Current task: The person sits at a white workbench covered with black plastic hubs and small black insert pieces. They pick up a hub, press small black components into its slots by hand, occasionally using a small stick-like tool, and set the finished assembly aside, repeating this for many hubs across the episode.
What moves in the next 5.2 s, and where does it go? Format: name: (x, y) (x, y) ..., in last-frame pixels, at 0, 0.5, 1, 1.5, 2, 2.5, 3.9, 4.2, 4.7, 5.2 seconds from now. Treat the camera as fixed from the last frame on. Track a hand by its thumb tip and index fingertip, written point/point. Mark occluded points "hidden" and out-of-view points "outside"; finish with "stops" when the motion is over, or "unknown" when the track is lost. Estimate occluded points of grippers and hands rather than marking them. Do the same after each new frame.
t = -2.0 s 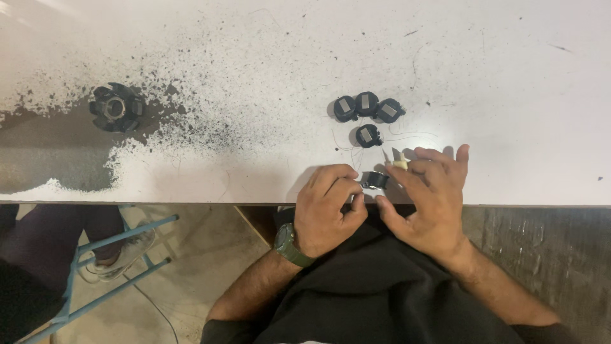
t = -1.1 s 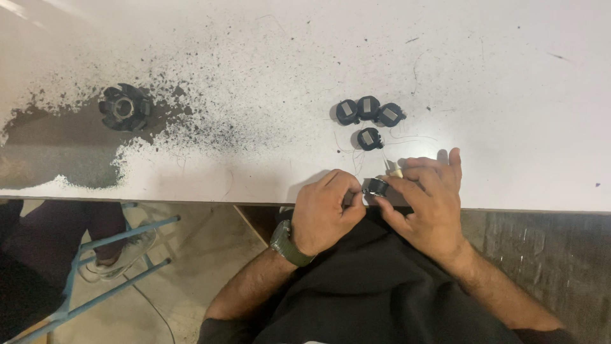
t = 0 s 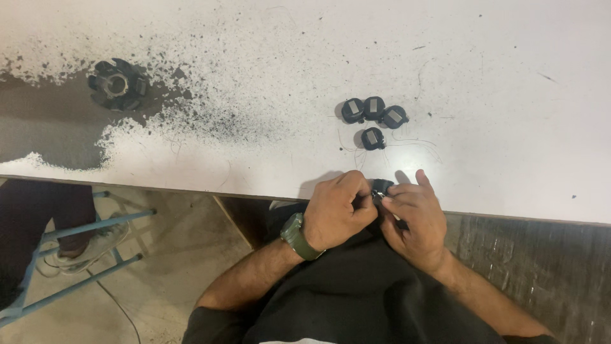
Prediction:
small cream-handled blade tool: (391, 202) (439, 158) (402, 155) (402, 154) (402, 178) (394, 197) (389, 197) (389, 193) (386, 194) (418, 163)
small black plastic bobbin: (381, 188) outside stops
small black plastic bobbin: (372, 139) (373, 137) (382, 171) (390, 175) (380, 173) (377, 172) (376, 174) (375, 174) (373, 175) (382, 177)
left hand: (369, 198)/(362, 195) (386, 149)/(368, 127) (375, 159)/(376, 113) (380, 187)/(391, 167) (368, 187)/(370, 176) (366, 190)/(369, 182) (368, 186)/(368, 178) (365, 186)/(364, 178) (362, 186)/(364, 179) (362, 199)/(365, 181)
right hand: (384, 206)/(388, 203) (441, 176)/(439, 168) (384, 190)/(392, 164) (386, 189)/(398, 164) (389, 191)/(397, 182) (384, 194)/(389, 187) (382, 197)/(386, 190) (384, 196)/(387, 197) (380, 195)/(380, 192) (401, 192)/(407, 173)

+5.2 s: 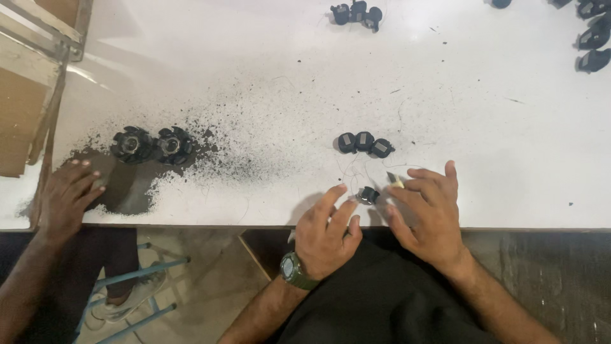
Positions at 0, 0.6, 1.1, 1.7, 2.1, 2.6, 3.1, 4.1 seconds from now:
small cream-handled blade tool: (396, 182) (392, 184) (393, 186) (395, 183) (391, 223) (387, 218) (435, 169) (397, 185)
small black plastic bobbin: (368, 196) (377, 198) (378, 200) (378, 199) (380, 203) (379, 204) (565, 60) hidden
small black plastic bobbin: (381, 148) (381, 148) (381, 148) (381, 148) (381, 148) (381, 148) (386, 150) (389, 197)
left hand: (352, 216)/(351, 200) (361, 209)/(361, 198) (364, 213)/(366, 204) (365, 205)/(359, 202) (369, 212)/(364, 209) (367, 216)/(363, 210) (394, 158)/(383, 133) (374, 214)/(383, 194)
right hand: (387, 208)/(387, 190) (383, 213)/(388, 192) (382, 214)/(387, 195) (385, 213)/(391, 195) (384, 223)/(390, 216) (384, 220)/(385, 215) (445, 181)/(439, 171) (389, 212)/(394, 192)

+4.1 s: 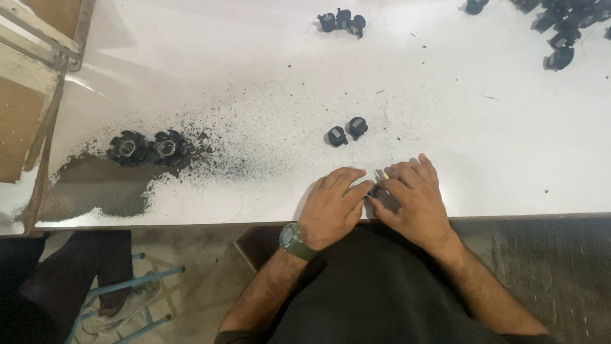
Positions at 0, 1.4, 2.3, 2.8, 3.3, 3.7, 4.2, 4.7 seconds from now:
small cream-handled blade tool: (382, 176) (381, 205) (376, 207) (379, 173) (381, 180) (383, 181) (382, 180) (382, 214)
left hand: (361, 204)/(369, 183) (364, 196)/(363, 191) (355, 199)/(356, 193) (358, 197)/(357, 185) (363, 198)/(364, 191) (362, 207)/(364, 197) (355, 199)/(353, 195) (362, 205)/(356, 201)
right hand: (375, 202)/(379, 183) (376, 207)/(378, 199) (373, 206)/(371, 200) (371, 199)/(374, 179) (373, 208)/(378, 189) (374, 207)/(380, 189) (375, 207)/(377, 190) (377, 212)/(379, 206)

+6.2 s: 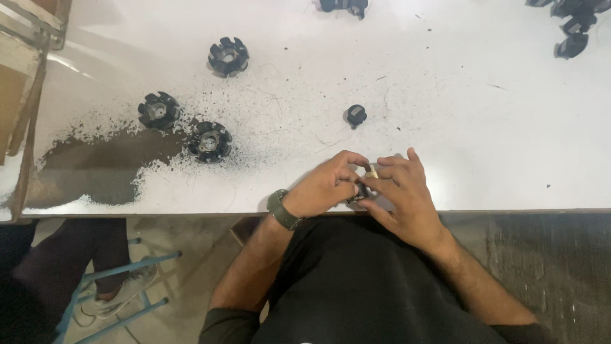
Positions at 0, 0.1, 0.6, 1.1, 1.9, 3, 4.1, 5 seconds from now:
small cream-handled blade tool: (370, 172) (376, 171) (374, 184) (380, 166) (390, 168) (380, 199) (375, 200) (386, 168)
small black plastic bobbin: (359, 191) (359, 187) (357, 180) (361, 180) (369, 179) (365, 177) (359, 179) (377, 177)
left hand: (356, 188)/(368, 161) (351, 180)/(359, 157) (353, 190)/(357, 166) (354, 190)/(356, 160) (363, 195)/(350, 188) (362, 192)/(361, 188) (354, 191)/(355, 183) (362, 182)/(363, 176)
right hand: (363, 206)/(363, 180) (367, 201)/(368, 179) (372, 204)/(374, 200) (370, 194)/(374, 173) (372, 192)/(384, 178) (375, 199)/(377, 191) (372, 198)/(368, 192) (373, 195)/(379, 176)

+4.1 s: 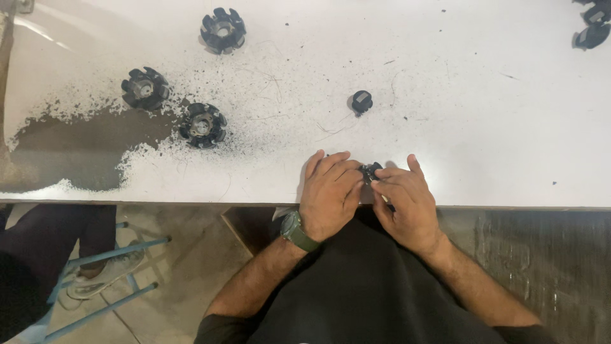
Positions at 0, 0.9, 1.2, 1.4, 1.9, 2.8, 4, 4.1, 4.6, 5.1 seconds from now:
small cream-handled blade tool: (382, 194) (394, 160) (396, 161) (394, 162) (394, 163) (396, 177) (444, 149) (435, 148) (399, 153) (401, 159)
small black plastic bobbin: (370, 173) (385, 174) (387, 173) (386, 176) (388, 175) (378, 176) (482, 31) stops
small black plastic bobbin: (361, 101) (361, 101) (361, 101) (361, 101) (361, 101) (361, 101) (361, 101) (362, 100) (381, 165) (383, 169)
left hand: (359, 183)/(361, 175) (369, 175)/(371, 169) (366, 178)/(366, 172) (370, 178)/(370, 171) (368, 181)/(373, 175) (361, 181)/(360, 175) (368, 125)/(355, 103) (373, 107)/(359, 91) (377, 158)/(377, 137) (356, 187)/(373, 172)
right hand: (377, 192)/(375, 186) (379, 188)/(387, 168) (380, 188)/(388, 169) (379, 192)/(385, 173) (379, 190)/(389, 171) (386, 191)/(390, 181) (440, 157)/(446, 148) (436, 159)/(435, 151) (384, 179)/(394, 157) (380, 179)/(397, 163)

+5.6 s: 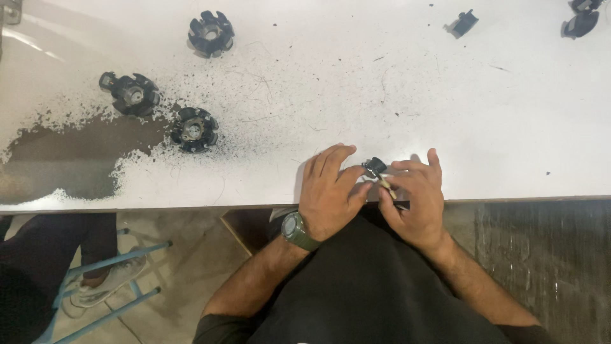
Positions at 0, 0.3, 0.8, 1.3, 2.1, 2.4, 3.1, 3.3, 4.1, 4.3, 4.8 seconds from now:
small cream-handled blade tool: (388, 186) (388, 190) (387, 189) (384, 195) (395, 173) (391, 150) (390, 157) (390, 158) (389, 196) (388, 194) (415, 108)
left hand: (367, 184)/(363, 168) (364, 180)/(364, 172) (369, 177)/(369, 171) (363, 178)/(363, 170) (356, 178)/(352, 162) (359, 170)/(356, 166) (371, 182)/(371, 176) (368, 172)/(365, 166) (363, 182)/(358, 181) (366, 182)/(361, 181) (316, 179)/(316, 175)
right hand: (383, 187)/(390, 178) (382, 185)/(384, 176) (381, 186)/(385, 178) (378, 188)/(382, 188) (392, 184)/(387, 175) (379, 182)/(384, 161) (380, 186)/(385, 168) (380, 187)/(385, 169) (381, 192)/(385, 187) (383, 192)/(384, 186) (428, 116)/(418, 106)

